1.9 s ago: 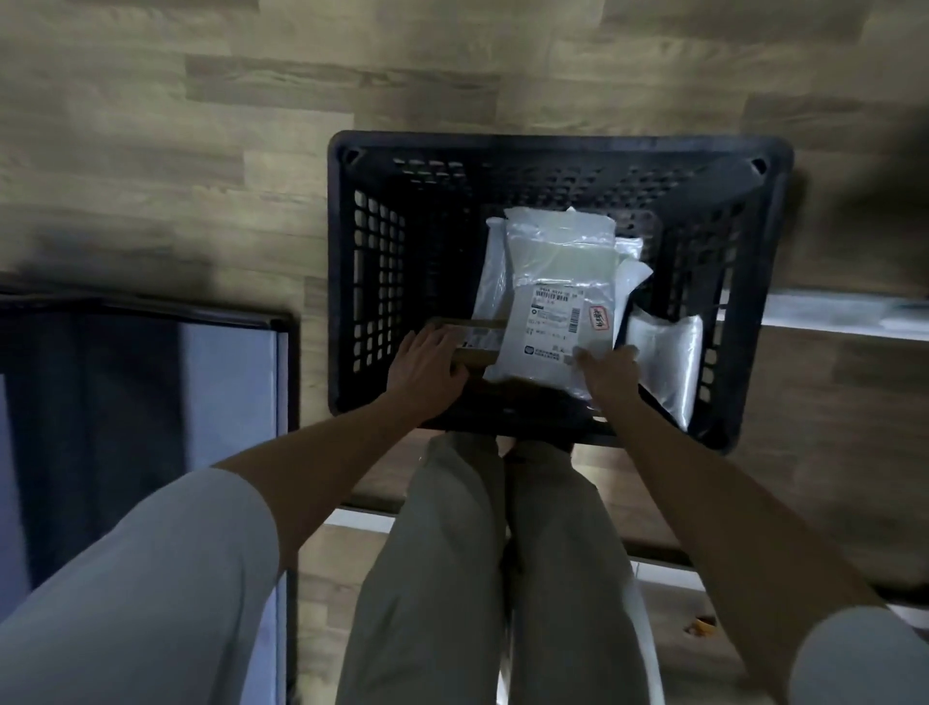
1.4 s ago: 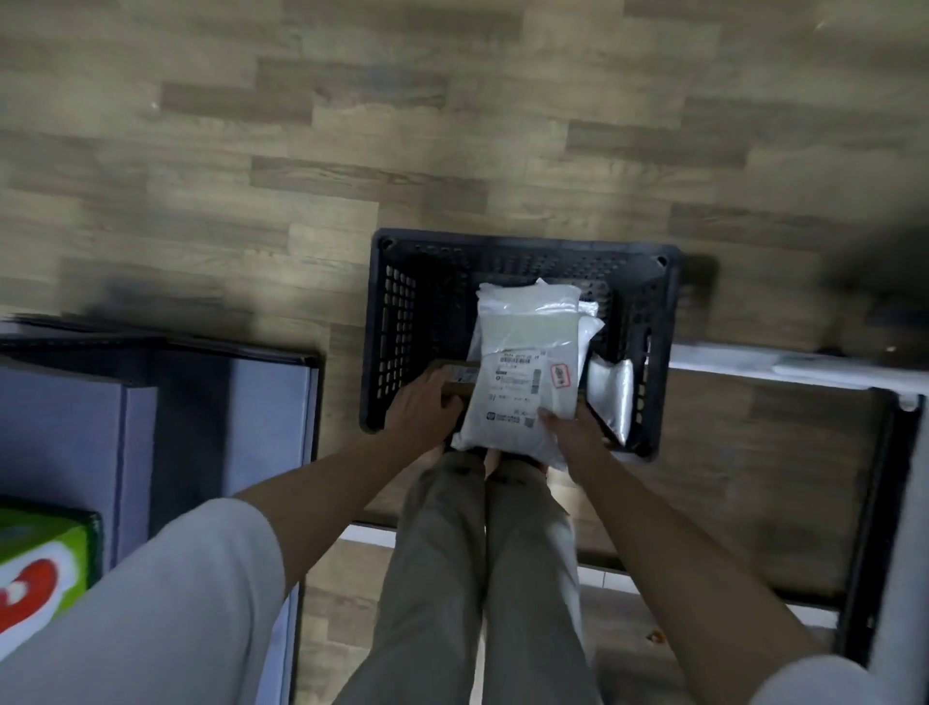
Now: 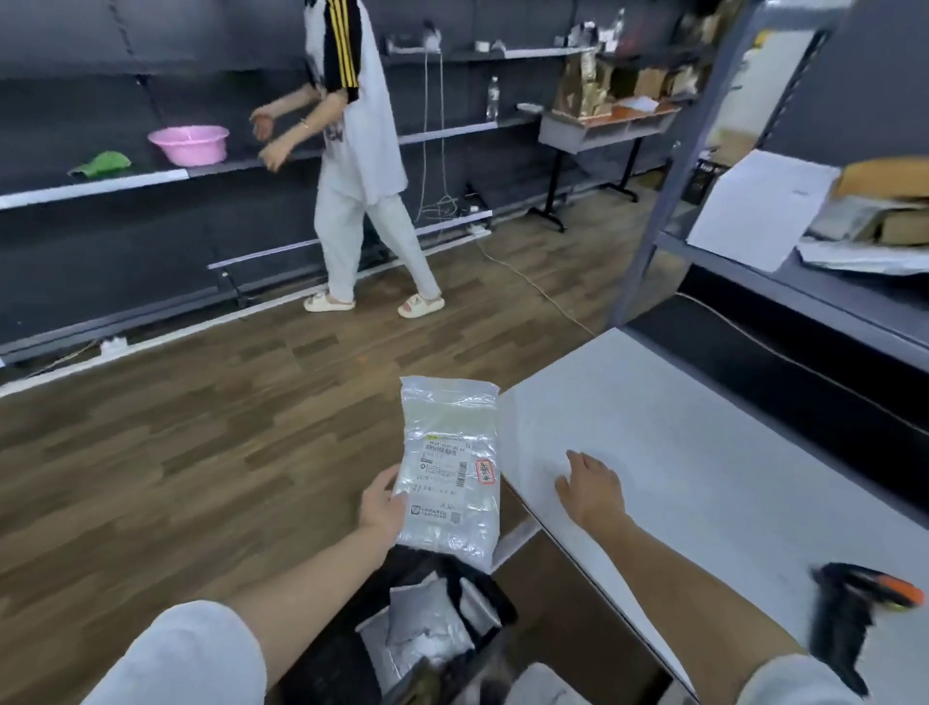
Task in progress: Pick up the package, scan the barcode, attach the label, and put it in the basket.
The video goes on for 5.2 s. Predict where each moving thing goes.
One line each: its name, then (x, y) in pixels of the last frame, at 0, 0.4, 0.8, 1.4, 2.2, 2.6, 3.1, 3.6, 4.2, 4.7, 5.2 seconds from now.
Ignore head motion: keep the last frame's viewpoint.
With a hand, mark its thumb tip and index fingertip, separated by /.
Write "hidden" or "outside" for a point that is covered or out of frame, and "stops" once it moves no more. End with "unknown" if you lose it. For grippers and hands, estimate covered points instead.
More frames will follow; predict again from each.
white plastic mailer package: (450, 465) (584, 484) (721, 504) (792, 521) (801, 504) (793, 502) (796, 503) (808, 504) (816, 515) (819, 519) (814, 512)
black and orange barcode scanner: (846, 613) (846, 613) (846, 613) (841, 618) (844, 581) (822, 560) (834, 559) (876, 601) (893, 602) stops
small blue-bordered sticker: hidden hidden outside outside outside outside outside outside outside outside (924, 626)
small blue-bordered sticker: hidden hidden outside outside outside outside outside outside outside outside (889, 600)
left hand: (403, 498)/(406, 470) (514, 495)/(526, 472) (625, 508)/(639, 487) (680, 525)/(687, 512) (693, 537)/(695, 514) (688, 534)/(678, 503) (697, 537)/(685, 507) (689, 549)/(697, 520) (688, 544)/(694, 519) (689, 546)/(693, 519) (698, 527)/(694, 498)
right hand: (563, 472)/(571, 449) (705, 530)/(719, 503) (826, 587)/(842, 567) (849, 606)/(879, 625) (843, 558)/(835, 570) (810, 543)/(808, 556) (814, 544)/(813, 562) (841, 597)/(873, 615) outside outside outside

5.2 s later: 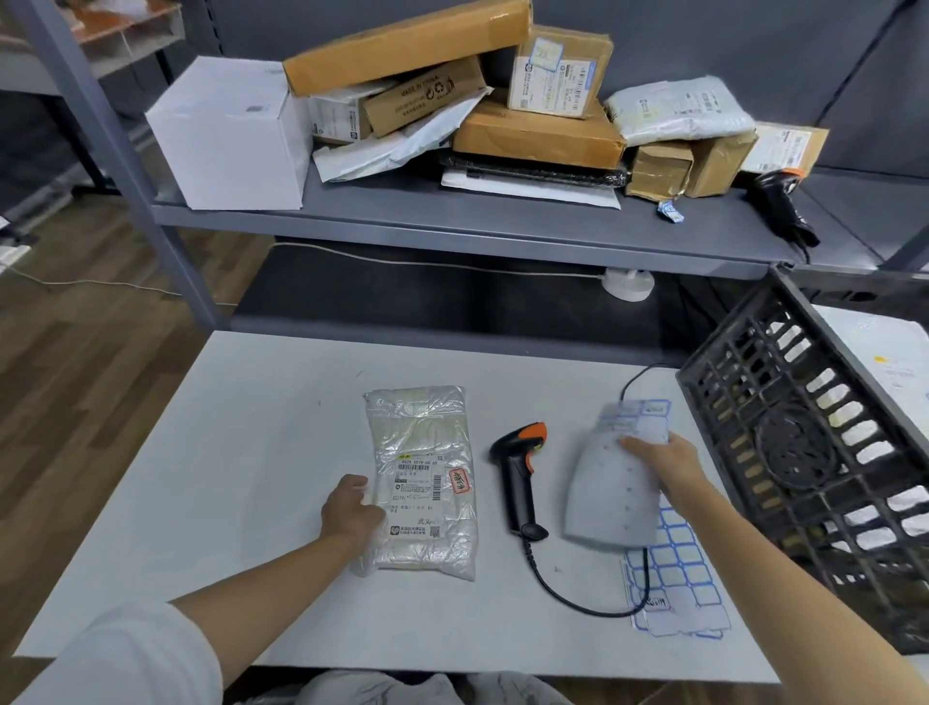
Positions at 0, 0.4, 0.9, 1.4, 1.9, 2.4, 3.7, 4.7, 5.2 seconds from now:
white plastic mailer package: (421, 480) (388, 433) (388, 433) (388, 433) (388, 433) (388, 433) (388, 433) (438, 491) (439, 484)
label sheet with handwritten stickers: (617, 477) (451, 493) (408, 516) (409, 529) (405, 537) (388, 528) (366, 515) (622, 536) (657, 553)
small blue-bordered sticker: (535, 471) (455, 445) (410, 465) (417, 470) (423, 474) (432, 459) (444, 508) stops
small blue-bordered sticker: (510, 475) (427, 450) (380, 471) (387, 473) (393, 475) (367, 474) (338, 472) (584, 482) (623, 499)
left hand: (380, 517)/(367, 485) (421, 445)/(425, 464) (401, 482)/(406, 475) (406, 482)/(413, 478) (405, 485)/(411, 476) (380, 486)/(385, 468) (352, 486)/(359, 470) (424, 481)/(420, 463) (410, 536)/(389, 529)
right hand: (618, 441)/(626, 436) (458, 463)/(460, 449) (426, 477)/(428, 438) (420, 480)/(419, 472) (420, 479)/(417, 475) (425, 454)/(427, 462) (450, 484)/(445, 482) (629, 500)/(637, 510) (663, 530)/(704, 523)

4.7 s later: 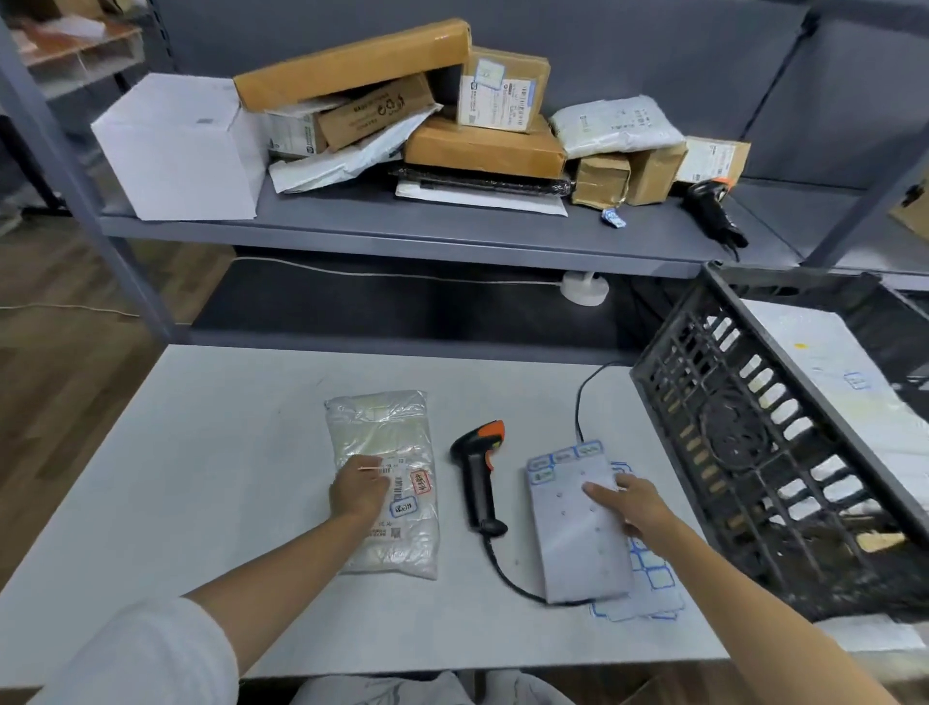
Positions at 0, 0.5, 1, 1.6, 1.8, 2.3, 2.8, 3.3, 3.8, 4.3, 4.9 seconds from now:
white plastic mailer package: (386, 480) (388, 477) (318, 540) (403, 688) (502, 662) outside outside outside outside (857, 367) (890, 395)
label sheet with handwritten stickers: (576, 523) (614, 541) (621, 547) stops
small blue-bordered sticker: (404, 507) (404, 507) (377, 528) (481, 613) (544, 589) (853, 554) outside outside outside (856, 391) (908, 410)
small blue-bordered sticker: (541, 475) (581, 493) hidden hidden hidden hidden hidden (693, 533) hidden hidden hidden
left hand: (382, 481)/(379, 464) (369, 538)/(349, 532) (312, 560)/(301, 527) (401, 651)/(400, 590) (462, 621)/(463, 554) (772, 573)/(749, 508) outside/(909, 487) (887, 386)/(866, 349) (848, 332)/(815, 307) (679, 420)/(643, 406) (689, 454)/(649, 433)
right hand: (582, 488)/(591, 498) (619, 518)/(657, 509) (563, 518)/(571, 493) (648, 601)/(667, 548) (729, 579)/(754, 526) outside outside outside outside (852, 382)/(849, 380) (874, 375)/(880, 356)

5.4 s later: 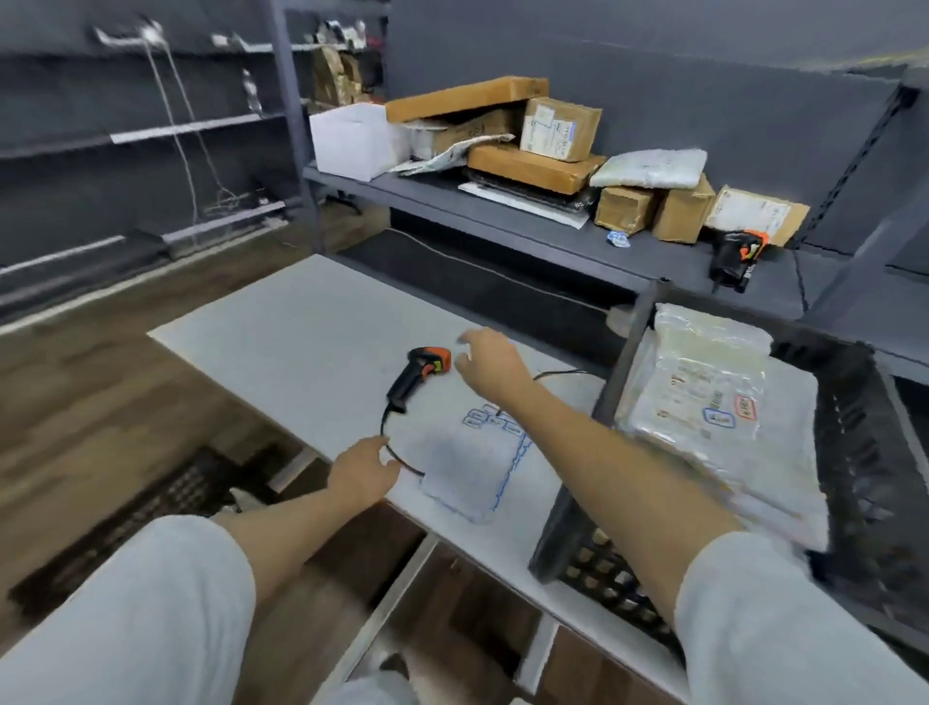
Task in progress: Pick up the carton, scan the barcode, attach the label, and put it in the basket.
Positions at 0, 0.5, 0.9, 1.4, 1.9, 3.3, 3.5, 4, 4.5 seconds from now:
brown cardboard carton: hidden hidden (170, 602) (170, 602) (170, 602) (163, 601) (155, 600) (87, 544) outside
left hand: (401, 459)/(388, 445) (155, 549)/(149, 537) (11, 651)/outside (10, 656)/(5, 644) (49, 538)/(45, 540) (132, 617)/(124, 616) (127, 615)/(119, 616) (69, 545)/(57, 571) (7, 420)/outside
right hand: (465, 356)/(463, 346) (202, 510)/(213, 494) (117, 584)/(135, 565) (118, 579)/(133, 566) (127, 501)/(139, 499) (195, 594)/(189, 587) (188, 584)/(189, 576) (125, 533)/(129, 523) (49, 427)/(46, 413)

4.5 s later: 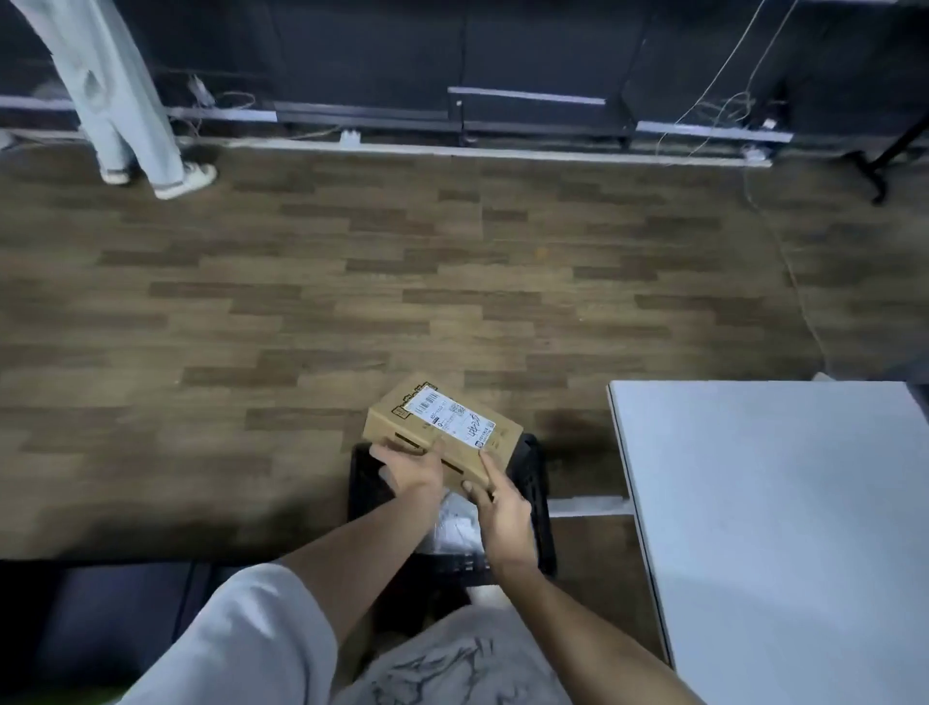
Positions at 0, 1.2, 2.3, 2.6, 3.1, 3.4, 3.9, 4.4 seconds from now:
brown cardboard carton: (443, 432) (721, 675) outside outside outside outside outside outside
left hand: (450, 437)/(398, 440) (696, 621)/(699, 568) outside outside outside outside outside outside
right hand: (474, 484)/(480, 451) outside outside outside outside outside outside outside

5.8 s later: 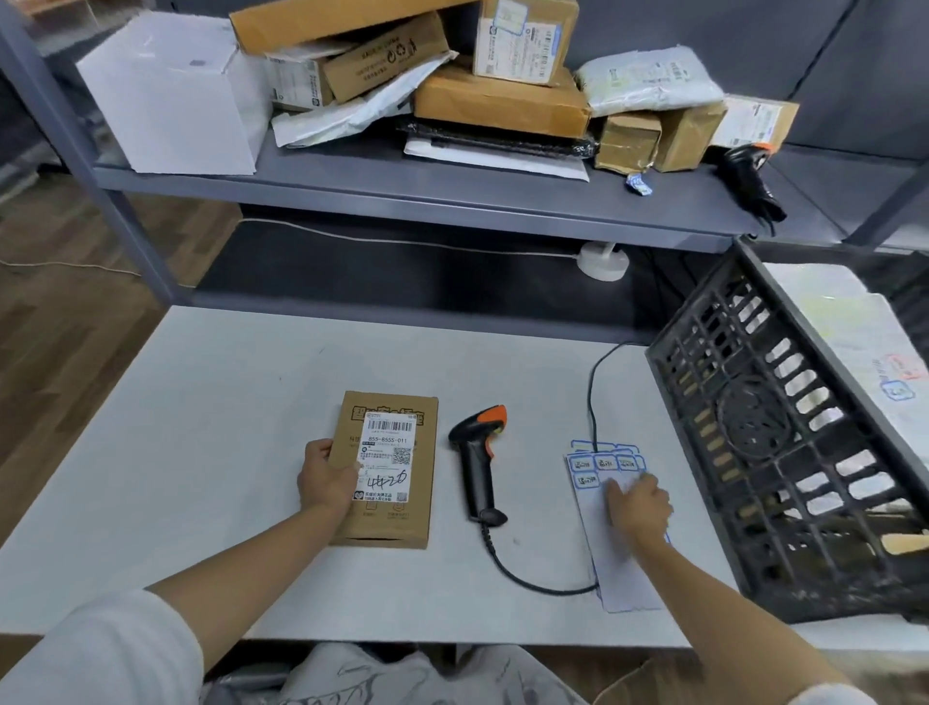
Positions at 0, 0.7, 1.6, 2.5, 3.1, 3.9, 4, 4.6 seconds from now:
label sheet with handwritten stickers: (617, 531) (599, 482) (413, 460) (402, 473) (365, 457) (305, 471) (304, 471) (342, 451)
brown cardboard carton: (382, 468) (397, 476) (233, 558) stops
small blue-bordered sticker: (585, 480) hidden (381, 421) (368, 437) (387, 421) (396, 480) stops
left hand: (352, 464)/(336, 446) (348, 461)/(326, 437) (379, 450)/(381, 430) (362, 425)/(374, 426) (299, 420)/(309, 423) (236, 427)/(250, 422) (236, 425)/(250, 421) (279, 400)/(293, 398)
right hand: (608, 484)/(641, 484) (599, 439)/(633, 423) (397, 433)/(398, 402) (378, 441)/(374, 431) (400, 417)/(395, 415) (407, 492)/(406, 486) (403, 494)/(402, 484) (426, 431)/(413, 438)

